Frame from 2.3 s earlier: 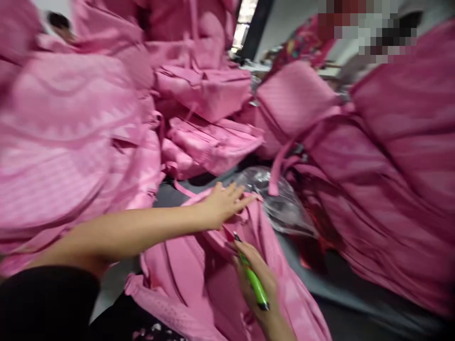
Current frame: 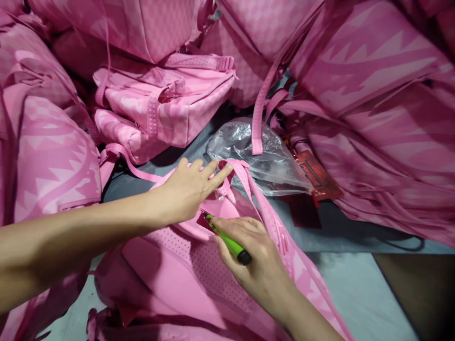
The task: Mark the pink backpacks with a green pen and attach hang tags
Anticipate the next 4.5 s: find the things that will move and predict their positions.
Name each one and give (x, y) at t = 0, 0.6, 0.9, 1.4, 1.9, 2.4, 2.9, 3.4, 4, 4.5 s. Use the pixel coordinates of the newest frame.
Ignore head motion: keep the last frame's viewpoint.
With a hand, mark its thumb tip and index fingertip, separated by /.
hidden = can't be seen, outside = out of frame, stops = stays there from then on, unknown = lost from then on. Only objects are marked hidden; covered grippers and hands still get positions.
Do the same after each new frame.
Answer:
green pen: (227, 240) (219, 241) (222, 239) (215, 233) (218, 232) (204, 226) (198, 224) (223, 237) (227, 237) (221, 235)
pink patterned backpack: (210, 265) (205, 265) (210, 267) (214, 269) (217, 263) (210, 254) (203, 256) (205, 260) (207, 262) (209, 261)
left hand: (198, 195)/(231, 166) (191, 213)/(227, 170) (189, 199)/(223, 172) (182, 196)/(220, 171) (173, 196)/(213, 166) (175, 192)/(212, 164) (174, 193)/(210, 164) (181, 201)/(218, 166) (197, 195)/(226, 170) (176, 190)/(215, 165)
right hand: (217, 234)/(209, 222) (211, 233)/(202, 219) (212, 233)/(206, 220) (205, 230)/(198, 216) (209, 230)/(203, 214) (198, 223)/(190, 210) (193, 224)/(186, 211) (214, 230)/(209, 219) (213, 226)/(207, 217) (208, 227)/(202, 215)

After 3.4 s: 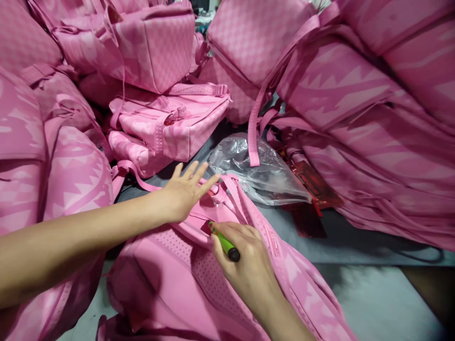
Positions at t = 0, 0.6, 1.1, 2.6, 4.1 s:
green pen: (225, 243) (229, 243) (223, 241) hidden (275, 218)
pink patterned backpack: (210, 267) (212, 269) (213, 268) (221, 258) (209, 317)
left hand: (186, 210)/(218, 178) (200, 205)/(226, 181) (181, 200)/(216, 177) (181, 199)/(212, 179) (203, 208)/(210, 194)
right hand: (217, 236)/(211, 227) (215, 233)/(210, 225) (211, 234)/(205, 223) (265, 188)/(260, 168) (240, 215)/(244, 214)

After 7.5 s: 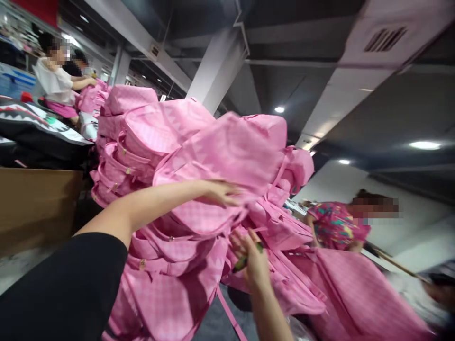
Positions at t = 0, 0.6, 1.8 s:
green pen: (247, 256) (236, 262) outside
pink patterned backpack: (217, 175) (221, 192) (255, 206)
left hand: (237, 210)/(248, 198) (205, 197)/(200, 174) unknown
right hand: (240, 233)/(245, 228) (224, 252)/(235, 239) outside/(268, 318)

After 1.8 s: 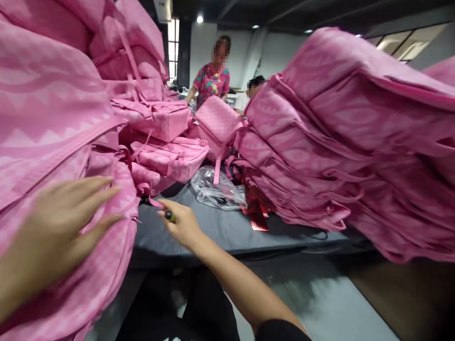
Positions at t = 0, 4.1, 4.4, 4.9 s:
green pen: (168, 216) (275, 280) (271, 274) (252, 251)
pink patterned backpack: hidden (220, 254) (216, 254) (205, 254)
right hand: (162, 215)/(158, 201) (264, 272)/(268, 276) (265, 269)/(267, 275) (242, 249)/(244, 254)

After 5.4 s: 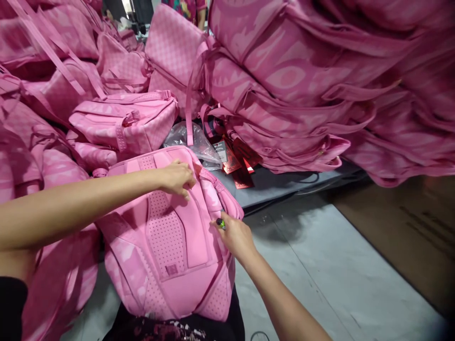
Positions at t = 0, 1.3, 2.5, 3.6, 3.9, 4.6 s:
green pen: (221, 224) (228, 211) (217, 200) (231, 236) (221, 230) (223, 223)
pink patterned backpack: (169, 235) (160, 224) (160, 212) (153, 254) (186, 269) (198, 250)
left hand: (188, 199)/(186, 191) (195, 204)/(193, 202) (192, 196)/(193, 198) (200, 204)/(188, 204) (199, 212)/(196, 218) (192, 207)/(218, 175)
right hand: (215, 222)/(219, 224) (208, 206)/(211, 203) (200, 196)/(204, 204) (211, 219)/(204, 199) (213, 219)/(205, 210) (212, 220)/(209, 202)

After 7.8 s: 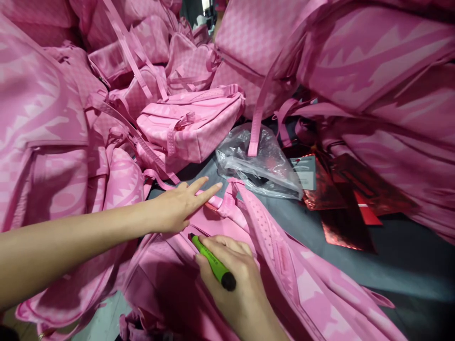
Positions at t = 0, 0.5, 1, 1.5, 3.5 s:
green pen: (212, 261) (206, 248) (207, 247) (207, 245) (273, 220)
pink patterned backpack: (231, 282) (228, 274) (222, 276) (221, 278) (214, 297)
left hand: (184, 217)/(221, 186) (184, 210)/(210, 179) (184, 211)/(211, 180) (184, 210)/(210, 181) (195, 210)/(205, 178)
right hand: (202, 252)/(196, 243) (197, 240)/(192, 228) (195, 239)/(190, 228) (194, 238)/(191, 228) (244, 213)/(243, 213)

